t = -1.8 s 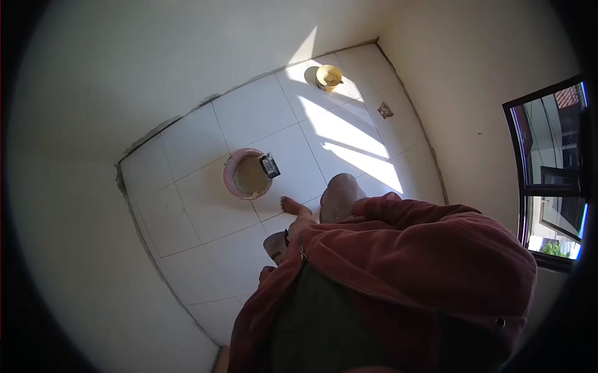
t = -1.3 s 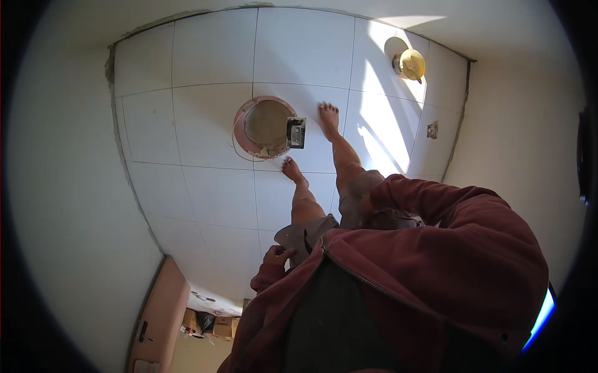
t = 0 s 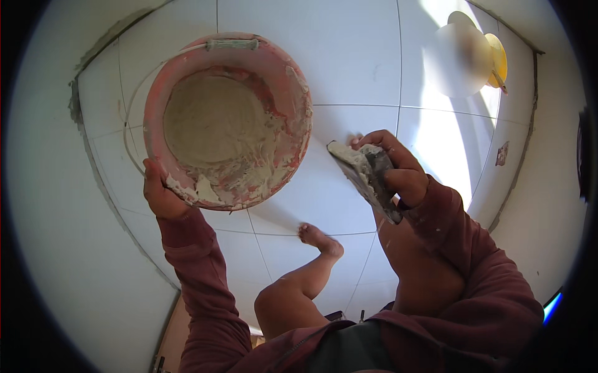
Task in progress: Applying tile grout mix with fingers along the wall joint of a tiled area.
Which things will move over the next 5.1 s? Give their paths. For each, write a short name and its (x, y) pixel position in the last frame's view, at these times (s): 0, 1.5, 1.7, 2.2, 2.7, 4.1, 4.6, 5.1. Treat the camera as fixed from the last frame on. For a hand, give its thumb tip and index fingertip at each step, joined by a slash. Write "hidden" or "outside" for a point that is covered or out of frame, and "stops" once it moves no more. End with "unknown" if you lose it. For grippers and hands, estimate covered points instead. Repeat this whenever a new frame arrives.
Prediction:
pink bucket of grout: (228, 122) (199, 107) (205, 94) (186, 98) (185, 99) outside outside outside
grout-smeared black rubber float: (366, 177) (329, 86) (361, 65) (342, 51) stops
left hand: (142, 160)/(160, 135) (117, 135)/(133, 122) (131, 121)/(144, 113) (117, 129)/(129, 120) (112, 124)/(127, 114) outside outside outside
right hand: (386, 179)/(363, 146) (358, 80)/(357, 81) (360, 74)/(359, 67) (164, 179)/(162, 158) (309, 89)/(310, 78) outside outside outside

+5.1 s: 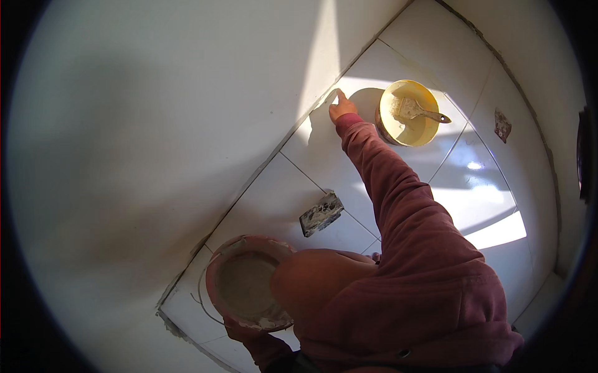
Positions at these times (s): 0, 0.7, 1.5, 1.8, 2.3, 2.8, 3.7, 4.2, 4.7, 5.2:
pink bucket of grout: (250, 283) (245, 283) (238, 280) (245, 279) (237, 278) (232, 283) (231, 285) (231, 287) (239, 286) (240, 290)
left hand: (224, 320)/(228, 308) (232, 321)/(223, 311) (213, 314)/(214, 305) (220, 317)/(221, 305) (208, 315)/(210, 302) (206, 318)/(209, 303) (209, 317)/(208, 305) (203, 318)/(207, 302) (217, 306)/(220, 299) (219, 308)/(222, 302)
right hand: (331, 108)/(335, 94) (329, 96)/(334, 80) (335, 84)/(338, 75) (340, 85)/(342, 75) (325, 94)/(329, 82) (316, 116)/(318, 106) (294, 139)/(298, 122) (297, 147)/(301, 130) (285, 281)/(268, 283) (277, 298)/(266, 296)

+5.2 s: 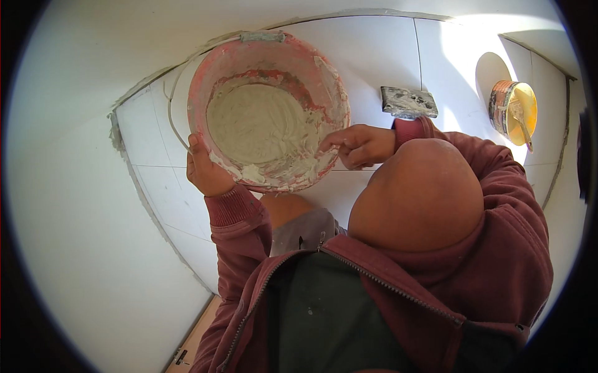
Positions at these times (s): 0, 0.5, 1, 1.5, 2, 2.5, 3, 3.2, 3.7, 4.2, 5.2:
pink bucket of grout: (268, 112) (267, 95) (273, 90) (271, 92) (276, 88) (275, 86) (277, 91) (269, 124) (258, 99) (268, 98) (269, 90)
left hand: (190, 138)/(201, 126) (190, 130)/(196, 120) (169, 127)/(192, 109) (167, 133)/(188, 113) (168, 132)/(191, 109) (163, 129)/(188, 108) (165, 144)/(188, 121) (165, 168)/(183, 144) (181, 127)/(195, 114) (195, 131)/(196, 119) (164, 131)/(188, 107)
right hand: (349, 163)/(314, 151) (305, 154)/(272, 154) (421, 9)/(434, 3) (433, 13)/(445, 5) (440, 10)/(453, 3) (436, 16)/(436, 4) (445, 16)/(452, 12) (405, 27)/(404, 13) (307, 175)/(271, 167) (360, 102)/(335, 93) (417, 13)/(430, 2)

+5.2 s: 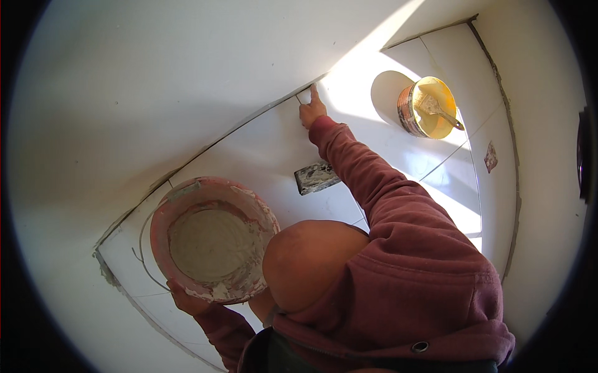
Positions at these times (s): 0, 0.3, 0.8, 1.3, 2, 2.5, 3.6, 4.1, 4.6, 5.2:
pink bucket of grout: (214, 241) (217, 241) (216, 246) (214, 243) (217, 245) (214, 245) (289, 320) (297, 347) (354, 323) (399, 265)
left hand: (168, 285)/(174, 265) (170, 285)/(175, 267) (170, 288)/(178, 274) (169, 287)/(172, 268) (176, 290)/(177, 276) (166, 295)/(172, 272) (237, 331)/(232, 312) (253, 348)/(252, 337) (299, 351)/(293, 333) (360, 325)/(355, 296)
right hand: (306, 106)/(316, 84) (293, 114)/(304, 91) (350, 75)/(361, 67) (282, 110)/(300, 93) (295, 118)/(304, 95) (300, 104)/(318, 83) (314, 342)/(292, 325) (296, 356)/(282, 339) (437, 249)/(436, 229) (443, 124)/(448, 109)

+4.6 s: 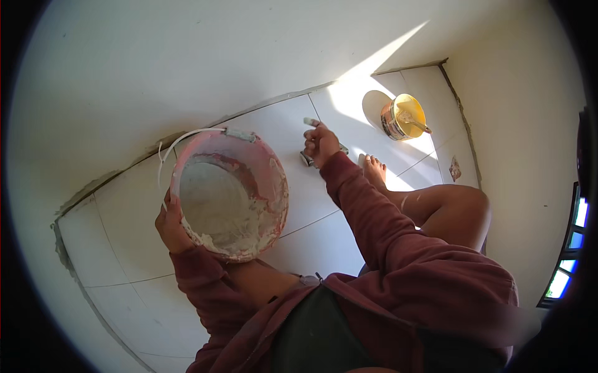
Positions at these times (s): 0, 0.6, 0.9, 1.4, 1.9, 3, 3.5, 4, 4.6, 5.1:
pink bucket of grout: (229, 195) (265, 147) (262, 152) (254, 158) (254, 160) hidden (253, 149) (253, 151) (236, 170) (225, 184)
left hand: (171, 199)/(173, 187) (209, 155)/(212, 145) (206, 159)/(211, 150) (193, 167)/(201, 156) (194, 172)/(202, 161) unknown
right hand: (307, 138)/(303, 126) (325, 83)/(330, 73) (316, 86)/(318, 78) (303, 94)/(305, 88) (319, 90)/(324, 82) (308, 92)/(314, 82) (303, 87)/(315, 78) (292, 94)/(299, 83) (263, 161)/(245, 158) (237, 230)/(216, 224)

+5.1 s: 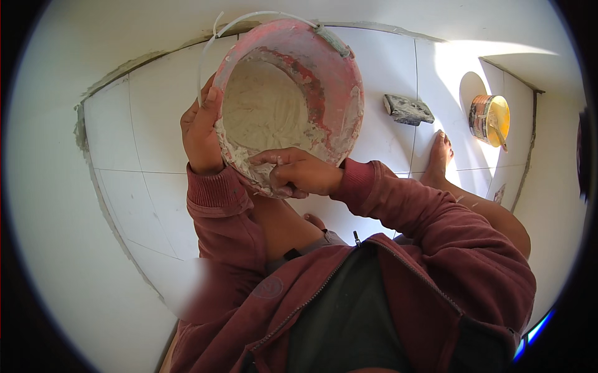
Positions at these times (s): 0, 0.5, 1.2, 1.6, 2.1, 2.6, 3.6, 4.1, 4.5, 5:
pink bucket of grout: (288, 108) (313, 97) (321, 64) (334, 54) (347, 56) (335, 59) (324, 62) (307, 78) (251, 101) (252, 107)
left hand: (205, 88)/(222, 77) (234, 74)/(245, 60) (217, 44)/(238, 38) (242, 21)/(260, 20) (260, 18)/(276, 20) (242, 29)/(261, 25) (229, 37)/(248, 33) (213, 66)/(236, 55) (176, 92)/(194, 85) (167, 106)/(185, 94)
right hand: (279, 180)/(250, 159) (305, 162)/(277, 148) (384, 19)/(388, 14) (403, 25)/(410, 20) (414, 25)/(422, 25) (412, 26)/(419, 24) (390, 27)/(398, 26) (379, 27)/(376, 17) (248, 151)/(227, 142) (331, 88)/(313, 80)

